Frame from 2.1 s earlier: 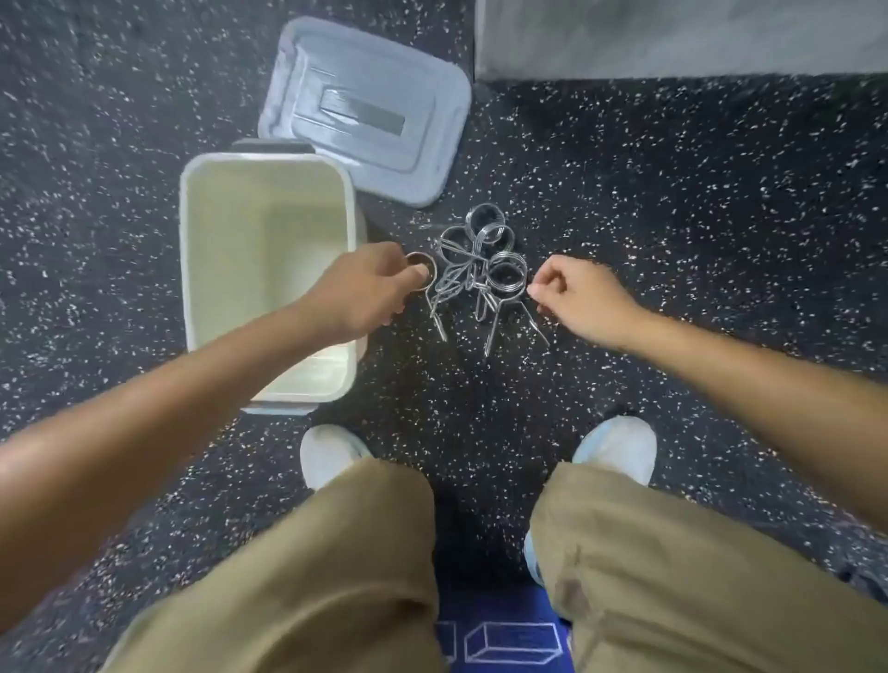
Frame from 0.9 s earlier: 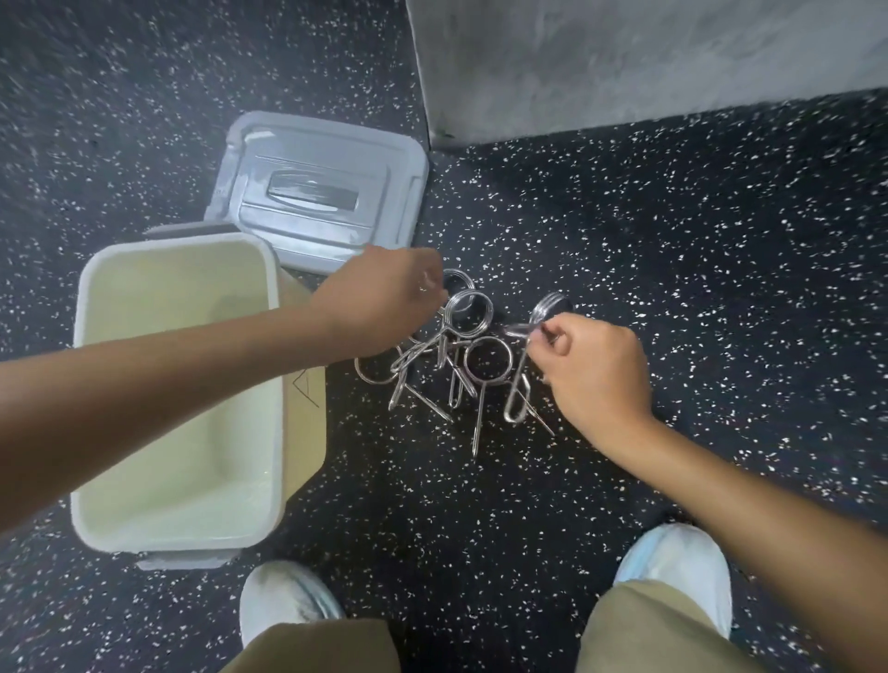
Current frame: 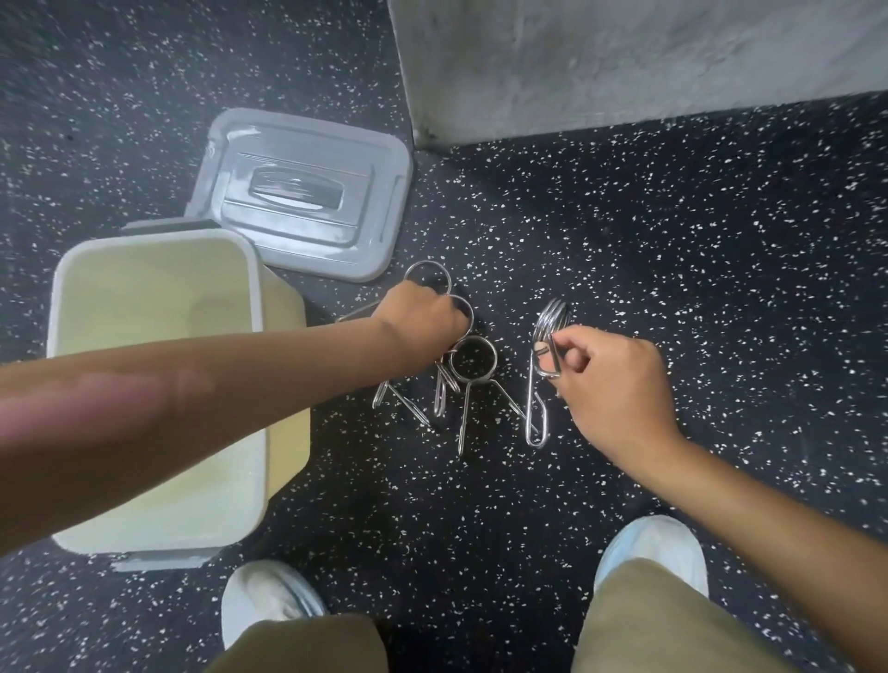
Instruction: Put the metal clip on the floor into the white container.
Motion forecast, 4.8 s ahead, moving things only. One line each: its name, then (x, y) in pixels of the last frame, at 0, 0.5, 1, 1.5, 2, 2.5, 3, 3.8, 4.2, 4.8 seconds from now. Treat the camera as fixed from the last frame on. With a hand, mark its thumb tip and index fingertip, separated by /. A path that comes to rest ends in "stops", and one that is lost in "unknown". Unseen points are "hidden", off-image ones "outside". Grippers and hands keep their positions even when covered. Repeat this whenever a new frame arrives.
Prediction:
metal spring clip: (544, 347) (527, 349) (453, 313) (352, 318) (307, 322) (173, 302) (191, 344) (226, 342) stops
metal spring clip: (405, 314) (405, 308) (202, 386) (199, 427) (244, 423) (221, 438) (186, 442) stops
left hand: (422, 317)/(439, 321) (400, 295)/(386, 301) (207, 383)/(183, 397) (175, 428)/(167, 442) (206, 435)/(223, 430) (206, 419)/(187, 426) (144, 428)/(128, 454) (179, 397)/(169, 428) (259, 362)/(242, 392) (382, 307)/(411, 294)
right hand: (544, 349)/(547, 368) (538, 345)/(525, 362) (453, 317)/(447, 319) (345, 331)/(355, 344) (288, 330)/(309, 347) (151, 314)/(166, 309) (212, 316)/(211, 328) (186, 299)/(215, 300) (416, 282)/(466, 274) (480, 337)/(496, 344)

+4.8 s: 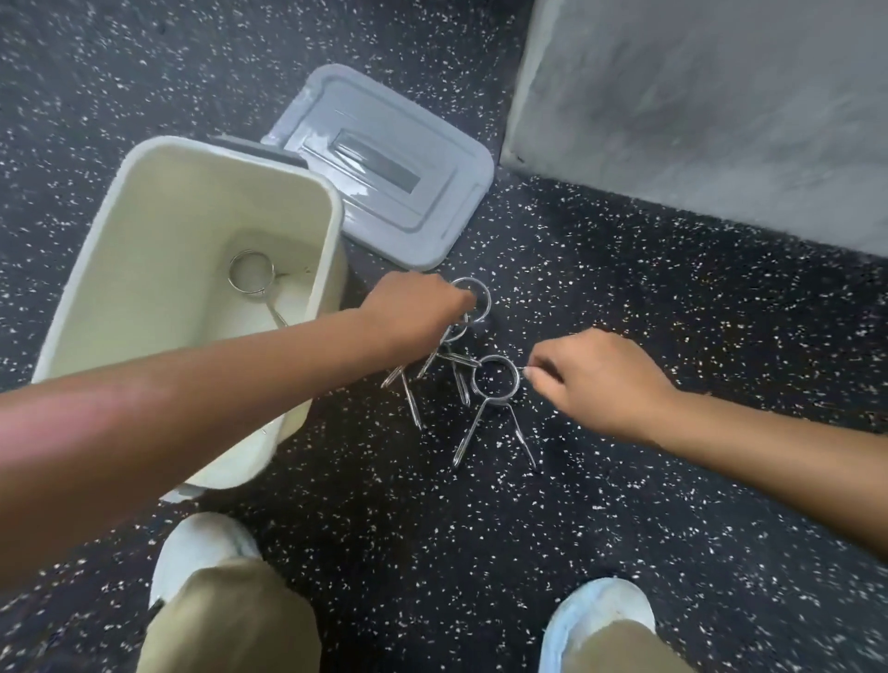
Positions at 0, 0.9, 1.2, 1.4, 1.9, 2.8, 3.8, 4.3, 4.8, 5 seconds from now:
metal spring clip: (465, 301) (442, 283) (422, 282) (385, 270) (204, 308) (227, 364) (195, 369) stops
metal spring clip: (495, 397) (492, 392) (494, 390) (507, 384) (510, 369) (387, 320) (252, 253) (261, 270) (262, 283) (262, 283)
left hand: (434, 301)/(462, 298) (435, 288)/(423, 295) (427, 288)/(404, 292) (386, 300)/(365, 289) (205, 312)/(185, 319) (225, 351)/(206, 345) (126, 298)/(105, 348) (142, 304)/(122, 351) (170, 302)/(145, 342) (208, 295)/(184, 333)
right hand: (525, 360)/(533, 372) (498, 396)/(501, 394) (500, 393)/(502, 394) (511, 389)/(515, 389) (484, 375)/(503, 374) (370, 341)/(378, 341) (222, 259)/(236, 256) (232, 267)/(262, 264) (230, 270)/(238, 270) (240, 249)/(233, 260)

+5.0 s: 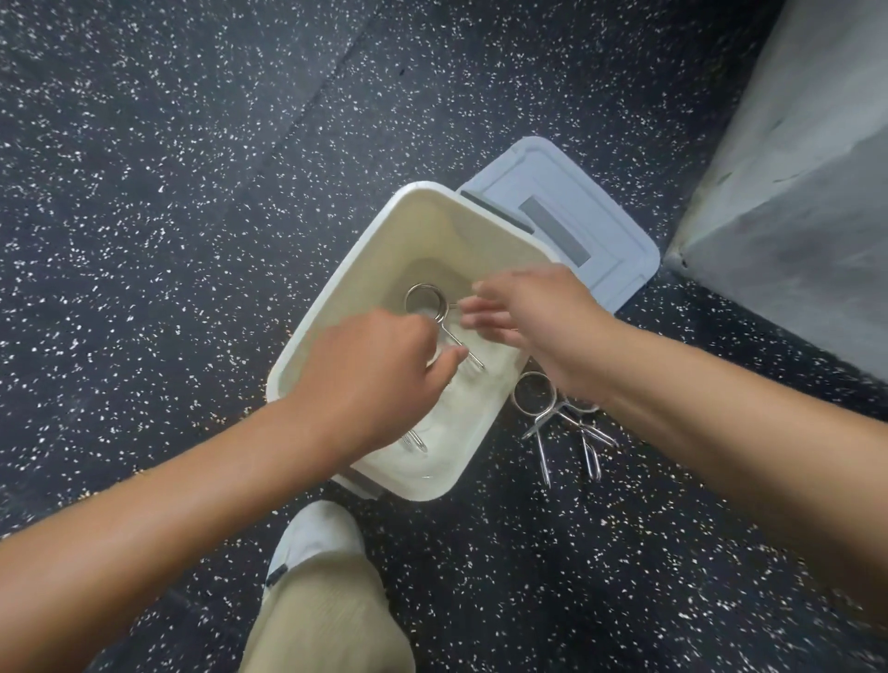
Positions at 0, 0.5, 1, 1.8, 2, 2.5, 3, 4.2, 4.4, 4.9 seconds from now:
metal spring clip: (537, 408) (540, 405) (543, 402) (540, 407) (540, 407) (573, 418) (589, 387) (396, 378) (397, 380) (413, 377)
metal spring clip: (579, 411) (579, 411) (579, 406) (653, 426) (672, 435) (703, 404) (676, 357) (497, 231) (455, 240) (429, 303)
left hand: (471, 338)/(424, 357) (612, 423)/(568, 430) (563, 421)/(563, 423) (543, 411)/(540, 414) (534, 410)/(539, 414) (587, 421)/(567, 428) (603, 397)/(588, 415) (381, 367)/(377, 370) (383, 373)/(376, 374) (418, 370)/(377, 379)
right hand: (484, 299)/(470, 304) (659, 378)/(648, 378) (576, 402)/(578, 407) (648, 429)/(659, 427) (673, 437)/(674, 443) (707, 400)/(699, 408) (687, 349)/(677, 364) (485, 239)/(494, 234) (457, 244)/(460, 235) (450, 296)/(435, 303)

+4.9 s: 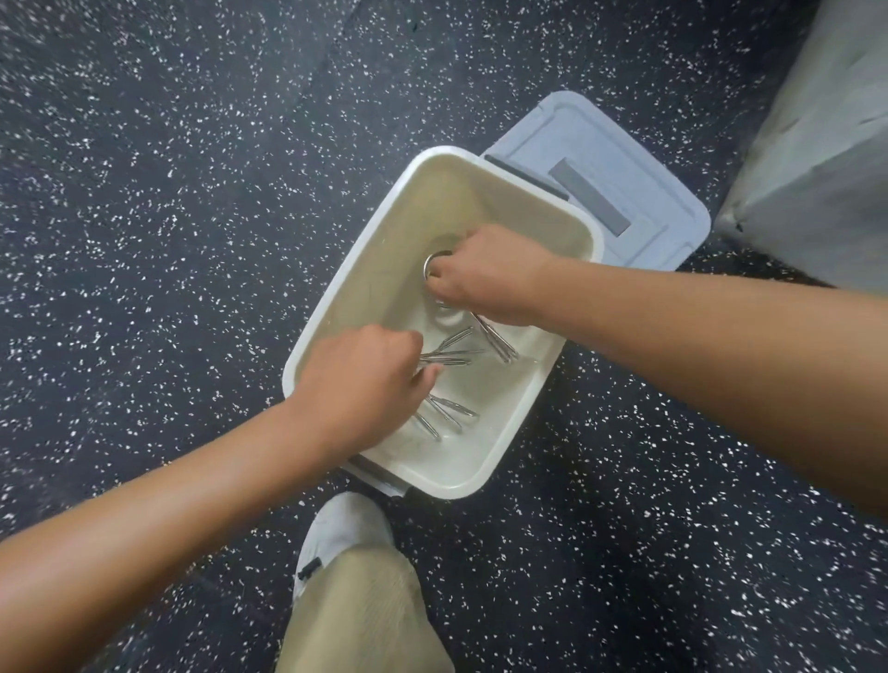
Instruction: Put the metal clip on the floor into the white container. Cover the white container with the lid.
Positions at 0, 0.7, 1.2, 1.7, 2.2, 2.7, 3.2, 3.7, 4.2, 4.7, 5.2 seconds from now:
gray plastic lid with handle: (591, 197) (591, 197) (592, 199) (599, 188) (635, 80) (515, 261) (454, 329) (453, 315) stops
left hand: (442, 357)/(399, 368) (464, 341)/(420, 354) (474, 334)/(429, 350) (476, 331)/(433, 343) (471, 323)/(423, 344) (466, 304)/(421, 339) (381, 319)/(355, 252) (376, 389)/(332, 302) (397, 497)/(395, 357) (302, 435)/(404, 366) (398, 464)/(418, 371)
right hand: (474, 274)/(458, 283) (575, 151)/(555, 151) (585, 202)/(605, 198) (605, 175)/(630, 156) (653, 77)/(696, 42) (534, 231)/(563, 221) (462, 300)/(473, 302) (496, 271)/(474, 279) (494, 214)/(515, 169) (516, 200)/(540, 189) (532, 207)/(547, 180)

